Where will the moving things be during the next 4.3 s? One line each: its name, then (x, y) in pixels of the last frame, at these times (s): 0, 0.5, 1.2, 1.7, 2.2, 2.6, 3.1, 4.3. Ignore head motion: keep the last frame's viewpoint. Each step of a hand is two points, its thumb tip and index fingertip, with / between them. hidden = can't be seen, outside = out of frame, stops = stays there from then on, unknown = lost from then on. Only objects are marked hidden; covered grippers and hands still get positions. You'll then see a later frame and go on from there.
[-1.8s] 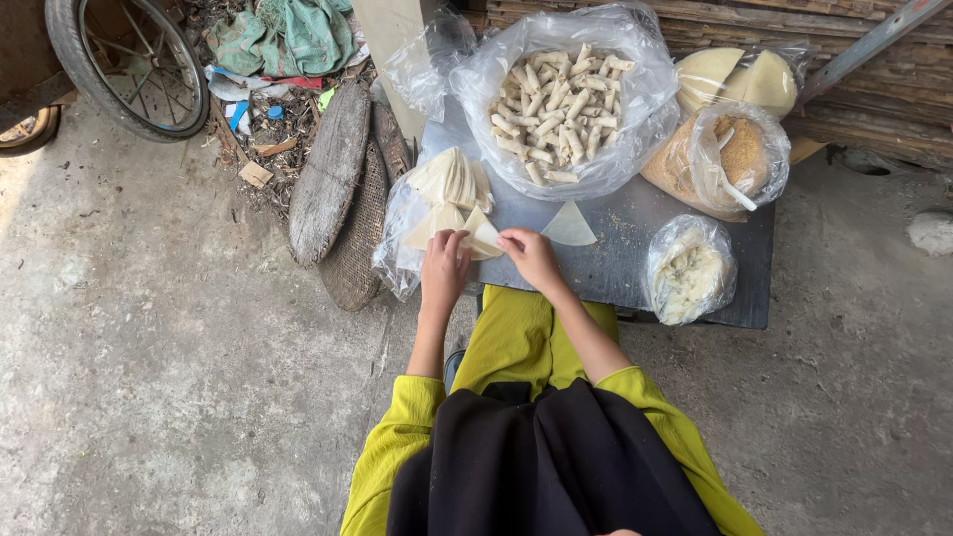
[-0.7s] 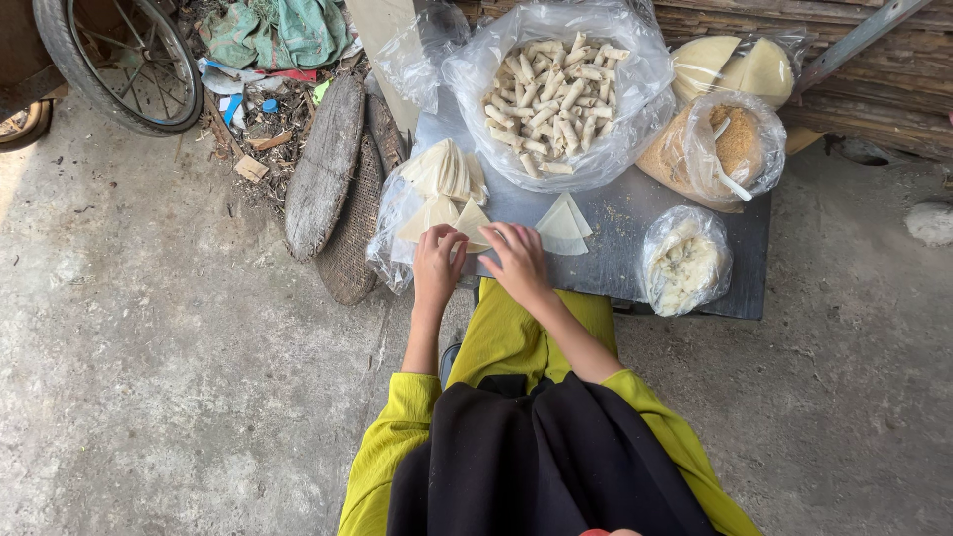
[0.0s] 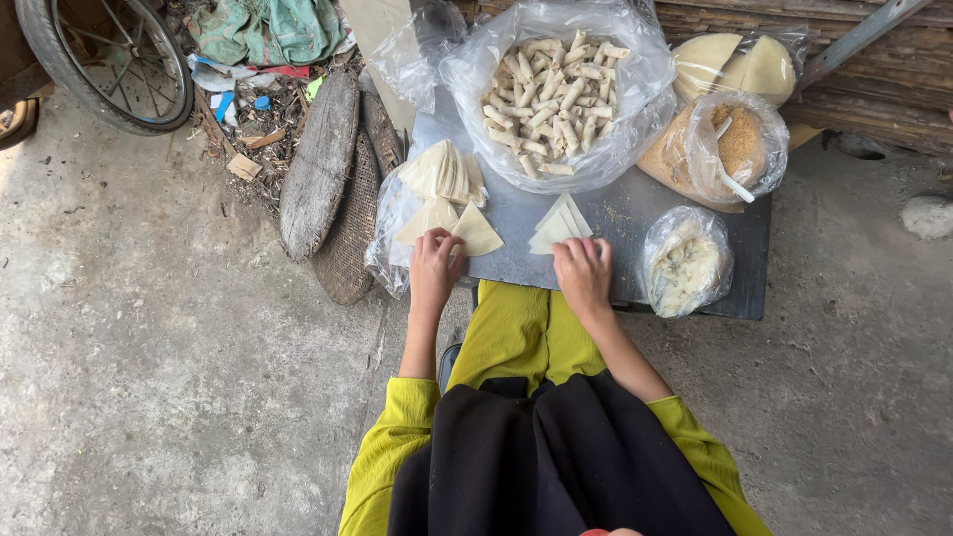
triangular pastry wrapper: hidden hidden (546, 178) (551, 283) (577, 280) stops
left hand: (461, 256)/(460, 242) (462, 251)/(459, 245) (457, 242)/(451, 228) (527, 283)/(529, 266) (537, 288)/(537, 278) (622, 291)/(637, 275) (632, 294)/(653, 274) (560, 280)/(538, 242)
right hand: (555, 252)/(555, 245) (540, 273)/(551, 252) (541, 197)/(548, 193) (554, 284)/(558, 279) (666, 307)/(674, 277) (676, 321)/(679, 286) (676, 317)/(672, 306) (605, 269)/(577, 234)

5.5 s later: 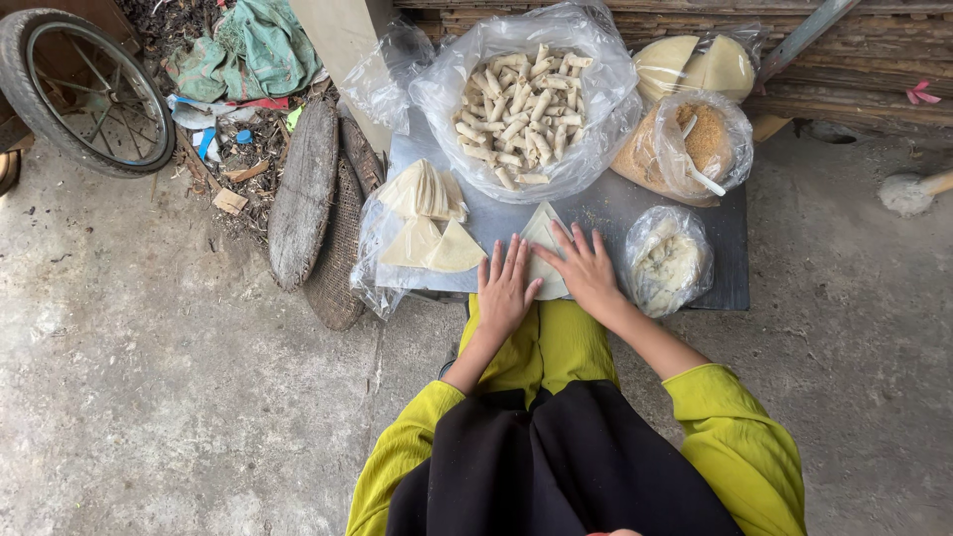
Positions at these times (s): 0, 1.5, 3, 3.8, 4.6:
left hand: (541, 280)/(522, 241) (612, 304)/(629, 278) (522, 262)/(520, 235) stops
right hand: (577, 266)/(534, 238) (660, 321)/(653, 288) (569, 232)/(547, 205) (571, 234)/(552, 212) (644, 319)/(659, 285)

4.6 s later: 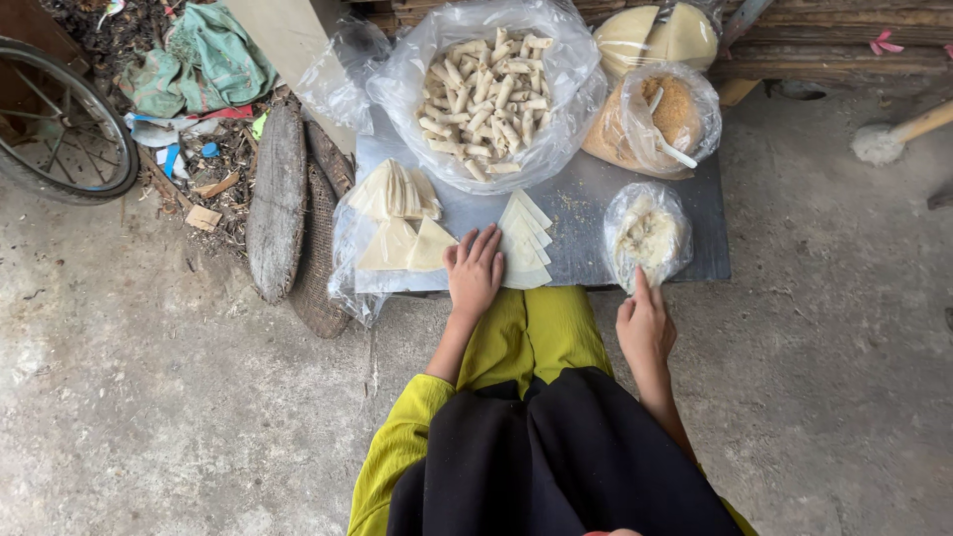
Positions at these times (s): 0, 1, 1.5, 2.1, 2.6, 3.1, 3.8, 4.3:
white plastic spoon: (675, 153) (675, 153) (675, 153) (675, 153) (675, 153) (675, 153) (670, 150) (693, 114)
left hand: (500, 254)/(496, 231) (503, 256)/(498, 232) (504, 257)/(497, 233) (504, 258)/(498, 230) (503, 258)/(500, 230) (503, 259)/(500, 230) (515, 287)/(501, 260) (512, 297)/(503, 277)
right hand: (629, 301)/(640, 265) (554, 227)/(525, 197) (545, 227)/(522, 206) (545, 233)/(517, 211) (556, 230)/(519, 208) (551, 215)/(521, 194) (672, 160)/(685, 157) (703, 114)/(703, 111)

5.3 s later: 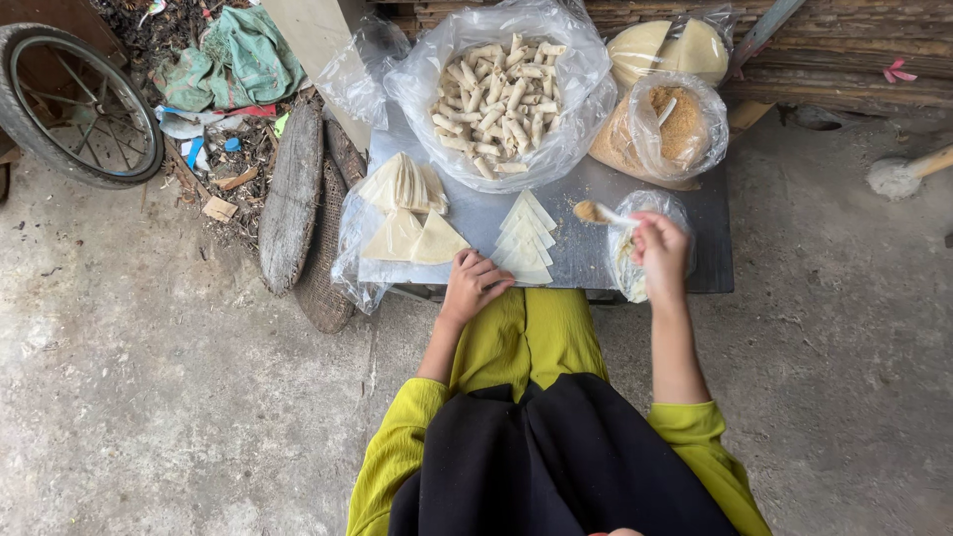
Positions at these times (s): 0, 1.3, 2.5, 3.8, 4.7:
white plastic spoon: (609, 217) (557, 261) (580, 239) stops
left hand: (510, 283)/(507, 278) (514, 282)/(517, 273) (518, 279)/(523, 265) (519, 258)/(520, 253) (520, 259)/(521, 254)
right hand: (642, 225)/(629, 222) (583, 273)/(576, 266) (582, 272)/(601, 244) (530, 255)/(535, 251) (528, 260)/(531, 252)

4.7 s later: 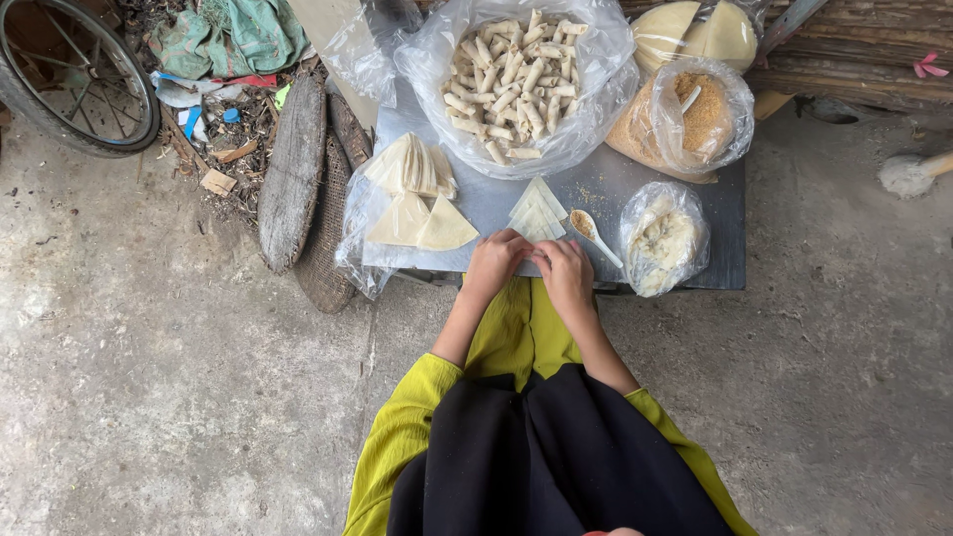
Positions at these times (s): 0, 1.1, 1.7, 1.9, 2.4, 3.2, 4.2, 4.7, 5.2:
triangular pastry wrapper: (535, 234) (535, 234) (535, 234) (535, 234) (535, 234) (535, 234) (535, 234) (529, 256) (526, 259)
triangular pastry wrapper: (530, 252) (535, 237) (536, 234) (535, 232) (535, 221) (544, 226) (567, 215) (561, 96) hidden
left hand: (528, 254)/(529, 249) (527, 247)/(530, 240) (529, 245)/(527, 240) (528, 241)/(528, 237) (528, 237)/(531, 229) (523, 259)/(522, 253) (519, 266)/(518, 259) (525, 272)/(523, 268) (529, 281)/(524, 265)
right hand: (536, 255)/(540, 246) (536, 246)/(540, 238) (540, 241)/(540, 234) (537, 243)/(540, 234) (540, 239)/(542, 231) (538, 238)/(543, 221) (556, 210)/(562, 208) (564, 122)/(575, 90) (588, 247)/(597, 246)

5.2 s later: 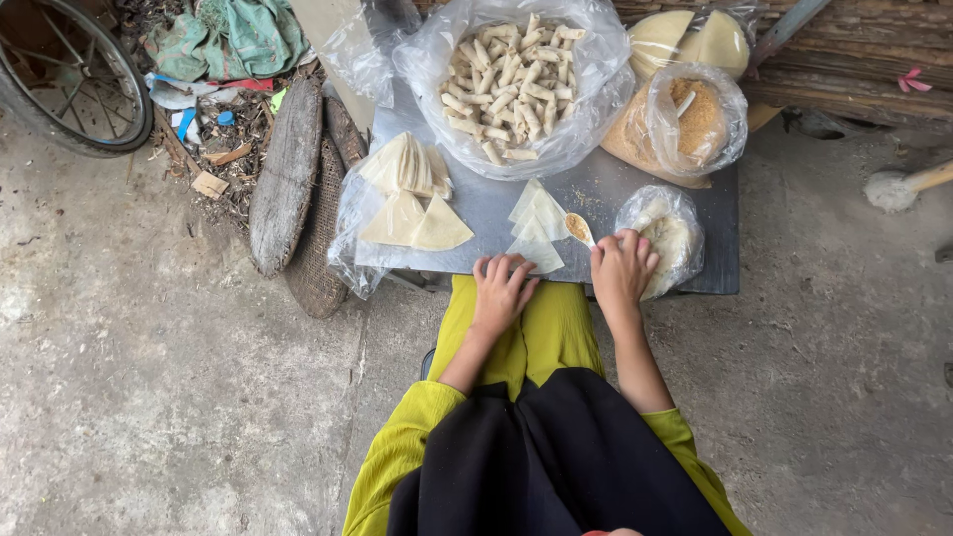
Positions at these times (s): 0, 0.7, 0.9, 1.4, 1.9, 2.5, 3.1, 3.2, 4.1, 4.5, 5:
white plastic spoon: (588, 238) (757, 117) (755, 110) (731, 124) (663, 181) (568, 254) (569, 252) (575, 249) (600, 244) stops
left hand: (534, 280)/(530, 264) (506, 288)/(499, 268) (512, 287)/(507, 265) (530, 282)/(529, 266) (518, 277)/(514, 261) (516, 276)/(511, 257) (516, 274)/(511, 257) (517, 274)/(511, 258) (526, 274)/(533, 258) (529, 272)/(531, 264) (520, 283)/(526, 266)
right hand: (593, 249)/(602, 249) (769, 103)/(774, 104) (768, 99)/(766, 94) (742, 117)/(736, 116) (682, 189)/(674, 184) (582, 252)/(577, 246) (587, 252)/(583, 246) (592, 250)/(589, 243) (581, 261)/(596, 255) (562, 267)/(566, 262) (543, 283)/(550, 260)

